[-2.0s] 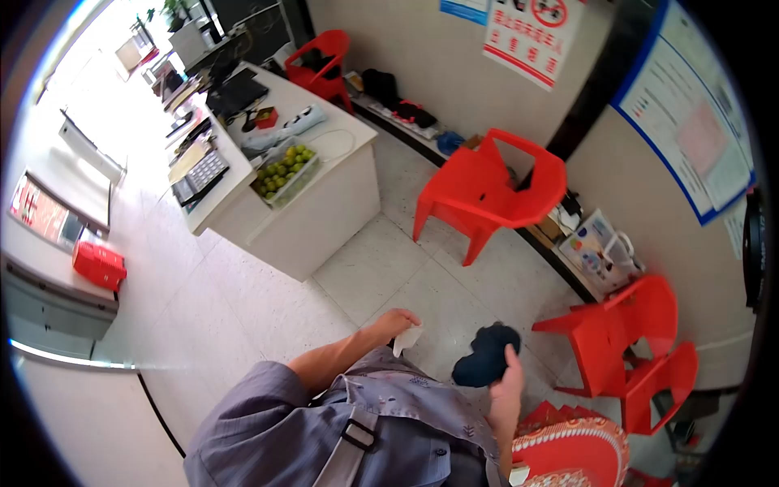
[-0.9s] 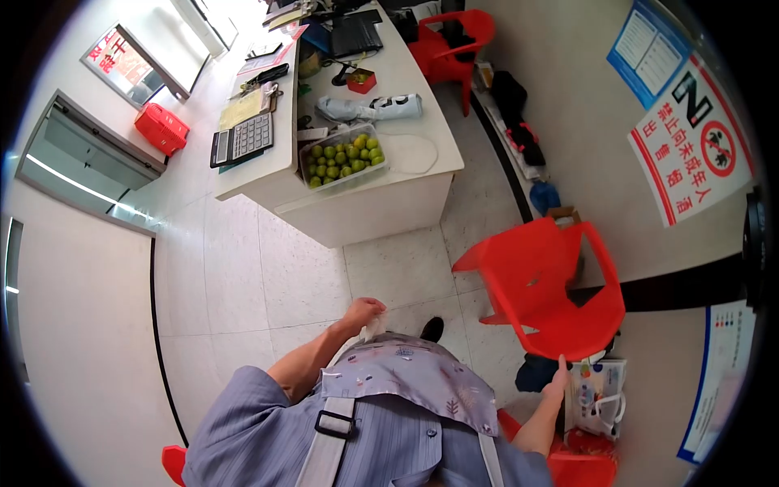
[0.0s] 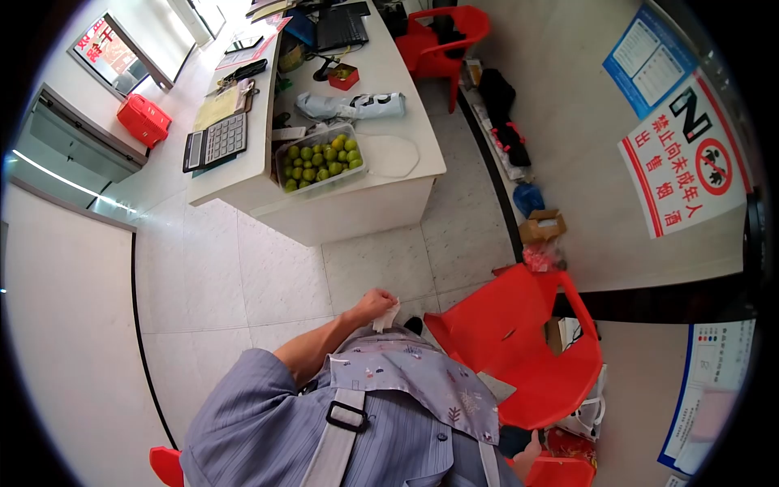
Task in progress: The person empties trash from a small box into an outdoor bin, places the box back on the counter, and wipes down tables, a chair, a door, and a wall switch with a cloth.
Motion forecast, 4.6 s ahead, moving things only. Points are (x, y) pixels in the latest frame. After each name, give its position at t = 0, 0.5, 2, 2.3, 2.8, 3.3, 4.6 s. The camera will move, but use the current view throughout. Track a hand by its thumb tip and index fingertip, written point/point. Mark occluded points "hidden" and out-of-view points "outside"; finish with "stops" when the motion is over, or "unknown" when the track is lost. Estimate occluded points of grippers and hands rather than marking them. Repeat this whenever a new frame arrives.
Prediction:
dark blue cloth: (514, 441) (521, 393) (492, 358) (494, 289) (419, 98) (402, 93) (384, 53)
white tissue: (386, 318) (381, 292) (430, 144) (406, 132) (364, 113) (326, 97) (324, 98)
pale blue bag with black lettering: (353, 106) (353, 106) (353, 106) (325, 94) (303, 89) stops
left hand: (393, 302)/(395, 305) (393, 272)/(391, 276) (440, 131)/(437, 130) (375, 88)/(366, 75) (322, 81)/(319, 70) (317, 80)/(316, 76) (310, 87)/(308, 87)
right hand: (526, 420)/(524, 421) (540, 388)/(543, 386) (495, 352)/(501, 356) (502, 281)/(507, 284) (422, 113)/(425, 103) (404, 102)/(397, 98) (392, 59)/(384, 56)

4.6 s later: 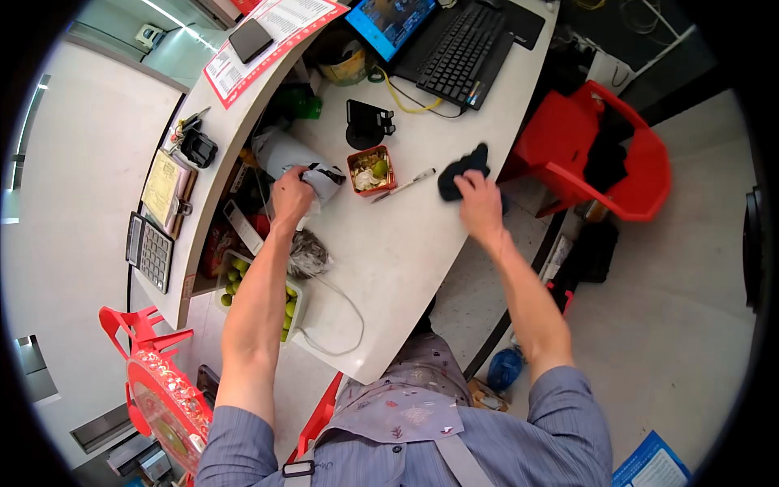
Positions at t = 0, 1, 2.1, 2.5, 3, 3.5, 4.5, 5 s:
dark blue cloth: (464, 174) (373, 273) (390, 303) (415, 238) (384, 326) (308, 344) (129, 289) (136, 299)
small red tin box: (371, 170) (371, 170) (376, 167) (404, 173) (233, 322) (209, 406) (174, 385) (153, 344)
white tissue: (310, 209) (330, 204) (382, 166) (405, 171) (226, 329) (208, 406) (175, 387) (153, 346)
pale blue bag with black lettering: (301, 164) (303, 190) stops
left hand: (301, 180)/(307, 167) (317, 189)/(327, 180) (388, 192)/(378, 188) (412, 203)/(407, 196) (244, 354)/(239, 346) (221, 419)/(217, 420) (186, 398)/(183, 399) (160, 359)/(158, 358)
right hand: (467, 195)/(459, 180) (380, 302)/(369, 292) (399, 328)/(390, 321) (429, 259)/(415, 247) (395, 322)/(382, 309) (324, 361)/(311, 348) (140, 305)/(135, 300) (149, 318)/(133, 304)

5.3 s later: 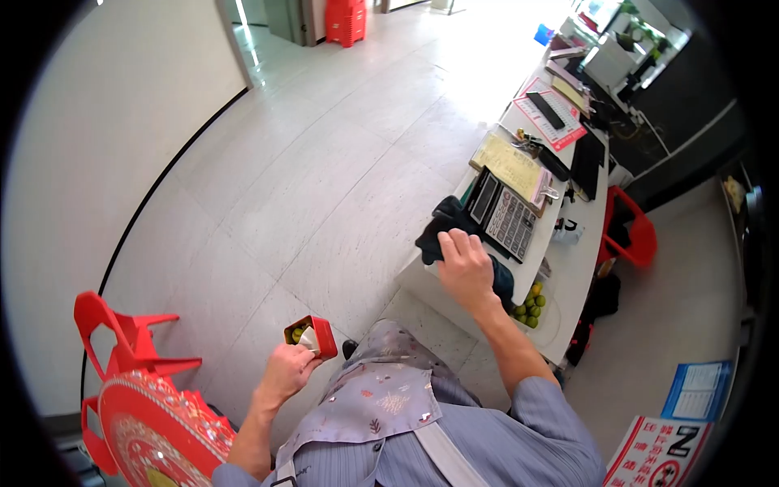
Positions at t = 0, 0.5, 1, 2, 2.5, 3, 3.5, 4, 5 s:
dark blue cloth: (450, 237) (424, 207) (407, 185) (483, 143) (520, 80) (517, 86) (538, 51) (515, 93) (506, 53)
small red tin box: (310, 338) (307, 211) (337, 139) (372, 71) (415, 44) (439, 28) (452, 19) (465, 26) outside
white tissue: (309, 340) (303, 212) (335, 139) (371, 71) (413, 44) (438, 28) (451, 19) (464, 24) outside
left hand: (320, 362)/(313, 360) (307, 236)/(300, 233) (330, 153)/(326, 151) (368, 75)/(366, 74) (414, 46)/(411, 45) (438, 29)/(435, 29) (452, 20)/(450, 19) (466, 24)/(466, 23) outside
right hand: (445, 259)/(444, 236) (412, 215)/(411, 207) (399, 187)/(399, 185) (483, 140)/(487, 145) (520, 83)/(526, 83) (517, 85)/(521, 89) (538, 50)/(543, 51) (513, 91)/(516, 94) (507, 52)/(507, 55)

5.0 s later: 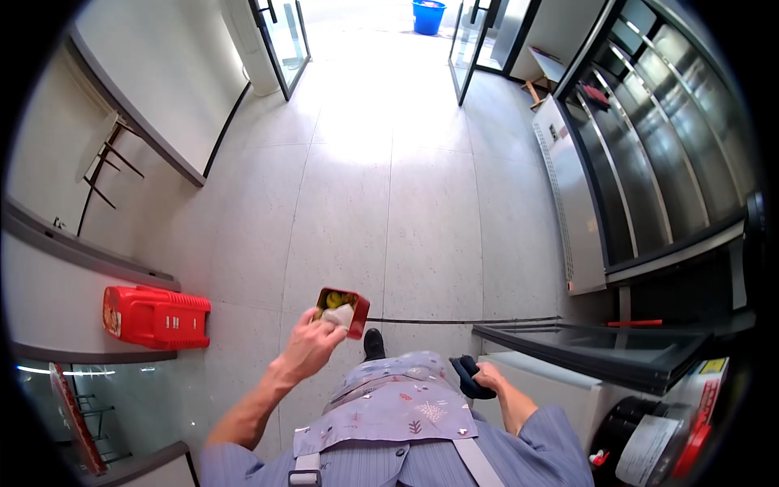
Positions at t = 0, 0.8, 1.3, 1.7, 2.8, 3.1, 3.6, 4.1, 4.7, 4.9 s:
dark blue cloth: (471, 376) (457, 157) (472, 136) (478, 113) (455, 32) (451, 23) (446, 11) (440, 8) (434, 5) (432, 5)
small red tin box: (342, 312) (360, 81) (395, 40) (415, 22) outside outside outside outside outside outside
white tissue: (338, 317) (351, 129) (384, 80) (403, 55) (414, 11) (417, 6) outside (418, 2) (416, 8) (415, 9)
left hand: (335, 337)/(339, 338) (355, 92)/(358, 91) (391, 44)/(391, 43) (412, 25)/(411, 22) outside outside outside outside outside outside
right hand: (473, 378)/(473, 370) (460, 153)/(456, 152) (474, 130)/(472, 133) (478, 109)/(477, 113) (454, 31)/(455, 33) (446, 26)/(447, 29) (447, 9)/(449, 12) (443, 18)/(446, 21) (434, 3)/(435, 5) (432, 2)/(433, 5)

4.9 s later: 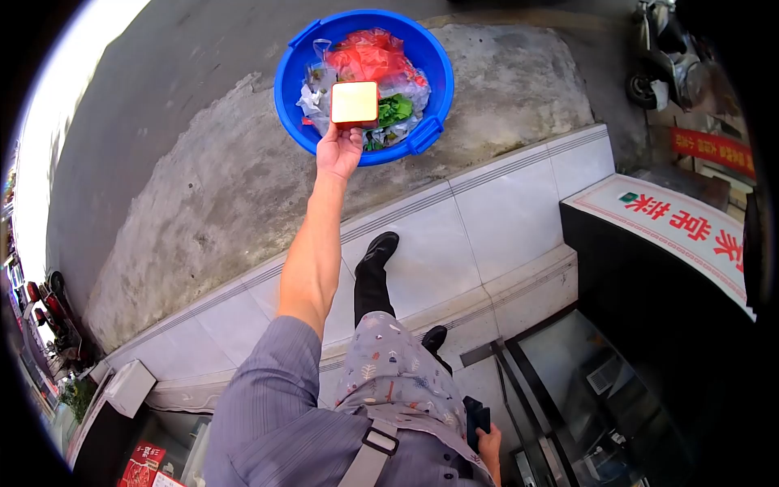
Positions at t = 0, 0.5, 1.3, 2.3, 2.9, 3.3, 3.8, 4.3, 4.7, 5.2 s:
dark blue cloth: (476, 420) (470, 415) (421, 448) (386, 471) (406, 474) outside outside outside outside outside
small red tin box: (354, 103) (359, 148) (521, 377) outside outside outside outside outside outside outside
left hand: (330, 119)/(343, 111) (329, 150)/(341, 148) (507, 397)/(508, 392) outside outside outside outside outside outside outside
right hand: (477, 430)/(479, 424) (472, 421)/(474, 416) (423, 454)/(428, 452) (387, 474)/(384, 470) (406, 477)/(405, 474) outside outside outside outside outside

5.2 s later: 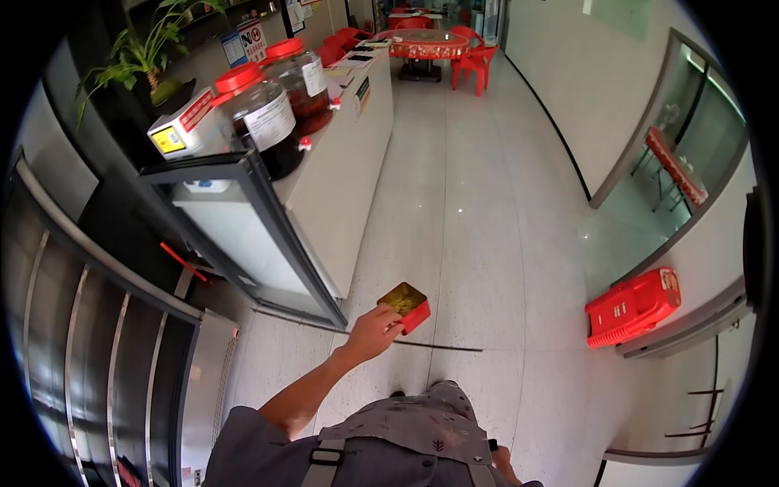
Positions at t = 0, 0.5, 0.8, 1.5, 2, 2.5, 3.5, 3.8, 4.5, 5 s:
dark blue cloth: (493, 447) (520, 288) (500, 207) (469, 146) (453, 118) (429, 110) (425, 94) (421, 90) (434, 96) (428, 98)
small red tin box: (404, 308) (435, 173) (425, 142) (411, 69) (357, 33) (317, 44) (315, 79) stops
left hand: (401, 325)/(398, 320) (440, 186)/(436, 184) (430, 150)/(427, 147) (415, 74)/(413, 72) (361, 39)/(359, 37) (316, 47)/(313, 47) (314, 79)/(311, 80) (321, 63)/(320, 64) (364, 56)/(353, 53) (362, 56)/(352, 53)
right hand: (487, 455)/(490, 452) (522, 282)/(522, 283) (504, 203)/(503, 202) (502, 183)/(503, 186) (452, 116)/(453, 117) (432, 107)/(432, 108) (426, 91)/(428, 92) (421, 88)/(422, 90) (437, 95)/(437, 97) (432, 98)/(431, 100)

